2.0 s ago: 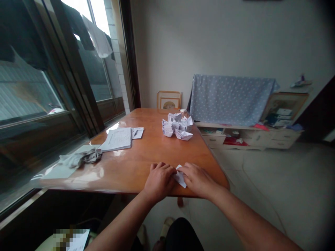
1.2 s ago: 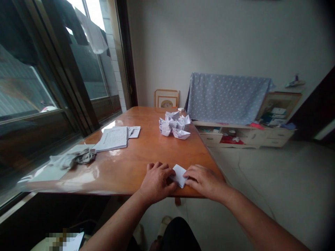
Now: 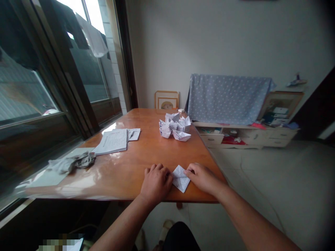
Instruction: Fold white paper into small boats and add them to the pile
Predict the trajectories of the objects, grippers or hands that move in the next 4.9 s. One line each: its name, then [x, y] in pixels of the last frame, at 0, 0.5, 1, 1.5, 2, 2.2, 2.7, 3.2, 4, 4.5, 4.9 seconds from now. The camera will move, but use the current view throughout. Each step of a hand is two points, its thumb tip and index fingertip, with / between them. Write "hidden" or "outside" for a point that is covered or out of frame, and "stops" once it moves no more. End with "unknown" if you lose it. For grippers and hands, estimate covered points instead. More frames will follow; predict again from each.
left hand: [171, 175]/[169, 179] [171, 175]/[167, 177] [170, 175]/[167, 178] [172, 179]/[182, 171] [171, 180]/[182, 173] [171, 179]/[182, 174] [171, 180]/[181, 174] [171, 180]/[181, 174] [169, 175]/[176, 174] stops
right hand: [185, 171]/[189, 176] [184, 171]/[190, 175] [185, 171]/[190, 175] [185, 172]/[190, 174] [185, 173]/[190, 174] [185, 174]/[190, 173] [191, 173]/[190, 170] [186, 184]/[181, 181] [180, 190]/[177, 181] [176, 200]/[173, 182] [173, 207]/[173, 183]

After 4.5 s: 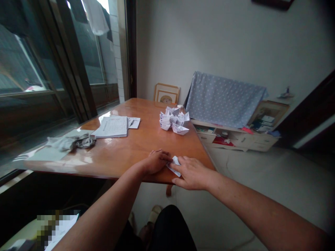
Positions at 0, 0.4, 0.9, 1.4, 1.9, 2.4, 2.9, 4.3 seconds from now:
white folded paper: [175, 166] [175, 167] [177, 165] [174, 162] [165, 147] [174, 150] [175, 166] [177, 164]
left hand: [168, 161]/[174, 162] [169, 162]/[174, 162] [166, 164]/[172, 162] [169, 162]/[173, 160] [160, 152]/[160, 152] [166, 157]/[164, 150] [170, 169]/[174, 166] [171, 163]/[167, 166]
right hand: [173, 182]/[171, 168] [171, 186]/[171, 168] [185, 161]/[184, 163] [181, 157]/[181, 157] [170, 154]/[170, 152] [176, 154]/[175, 153] [183, 171]/[180, 171] [182, 164]/[185, 167]

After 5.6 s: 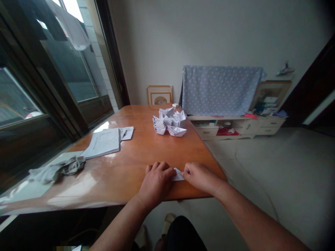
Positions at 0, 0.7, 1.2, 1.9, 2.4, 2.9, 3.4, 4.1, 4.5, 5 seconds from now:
white folded paper: [177, 175] [179, 175] [177, 174] [179, 176] [179, 175] [184, 190] [198, 241] hidden hidden hidden
left hand: [171, 178]/[175, 176] [172, 179]/[177, 179] [172, 178]/[176, 179] [171, 179]/[176, 178] [173, 181]/[176, 180] [177, 199]/[181, 196] [193, 245]/[194, 241] unknown
right hand: [183, 173]/[187, 176] [189, 175]/[191, 176] [181, 188]/[173, 183] [190, 187]/[185, 182] [185, 190]/[183, 174] [194, 202]/[188, 195] [215, 238]/[213, 242] unknown

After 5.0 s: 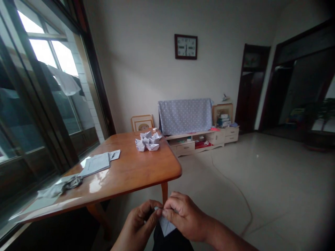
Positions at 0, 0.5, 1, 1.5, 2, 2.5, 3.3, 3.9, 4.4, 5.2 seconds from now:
white folded paper: [165, 224] [160, 220] [153, 216] [149, 215] [145, 214] [144, 216] [149, 219] [149, 204] [153, 205] [151, 207]
left hand: [163, 211]/[163, 218] [158, 210]/[159, 213] [155, 210]/[154, 213] [149, 206]/[149, 211] [143, 204]/[141, 209] [140, 205]/[139, 212] [142, 208]/[146, 219] [136, 202]/[138, 203] [141, 205]/[141, 209] [154, 216]/[150, 221]
right hand: [165, 213]/[168, 219] [163, 210]/[167, 219] [160, 209]/[165, 218] [155, 209]/[166, 217] [155, 210]/[161, 224] [156, 209]/[161, 224] [153, 211]/[154, 221] [164, 195]/[158, 190] [164, 194]/[160, 187] [155, 203]/[157, 204]

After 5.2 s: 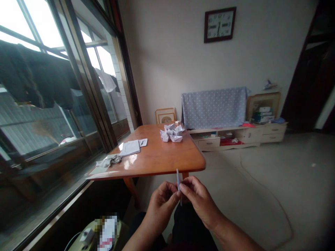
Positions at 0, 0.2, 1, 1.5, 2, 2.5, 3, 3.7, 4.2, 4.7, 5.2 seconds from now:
left hand: [182, 194]/[178, 197] [182, 194]/[179, 194] [176, 190]/[177, 186] [173, 190]/[175, 188] [175, 184]/[176, 185] [174, 185]/[173, 189] [174, 184]/[174, 189] [176, 190]/[176, 195] [175, 188]/[173, 191] [171, 185]/[173, 191] [171, 183]/[170, 184]
right hand: [183, 184]/[183, 186] [181, 186]/[182, 186] [183, 191]/[180, 186] [184, 184]/[181, 192] [179, 189]/[182, 192] [175, 198]/[173, 201] [175, 198]/[172, 203] [177, 199]/[176, 206] [176, 200]/[174, 209] [177, 201]/[177, 212] [180, 197]/[181, 209]

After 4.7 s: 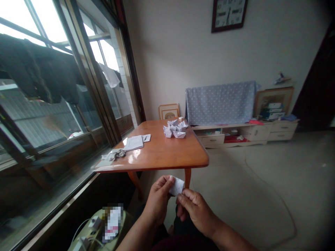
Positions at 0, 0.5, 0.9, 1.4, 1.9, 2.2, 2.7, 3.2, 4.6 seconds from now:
white folded paper: [176, 186] [179, 184] [184, 179] [182, 180] [186, 184] [187, 185] [184, 184] [182, 188] [180, 175]
left hand: [173, 180]/[175, 185] [173, 178]/[173, 179] [186, 185]/[191, 190] [182, 184]/[183, 191] [189, 189]/[190, 198] [189, 188]/[189, 200] [185, 186]/[186, 187] [179, 180]/[183, 184] [172, 178]/[169, 175]
right hand: [179, 195]/[178, 206] [182, 192]/[182, 203] [182, 191]/[183, 195] [188, 179]/[189, 182] [188, 176]/[189, 186] [190, 173]/[189, 185] [188, 179]/[188, 190] [186, 182]/[184, 192] [194, 172]/[189, 173]

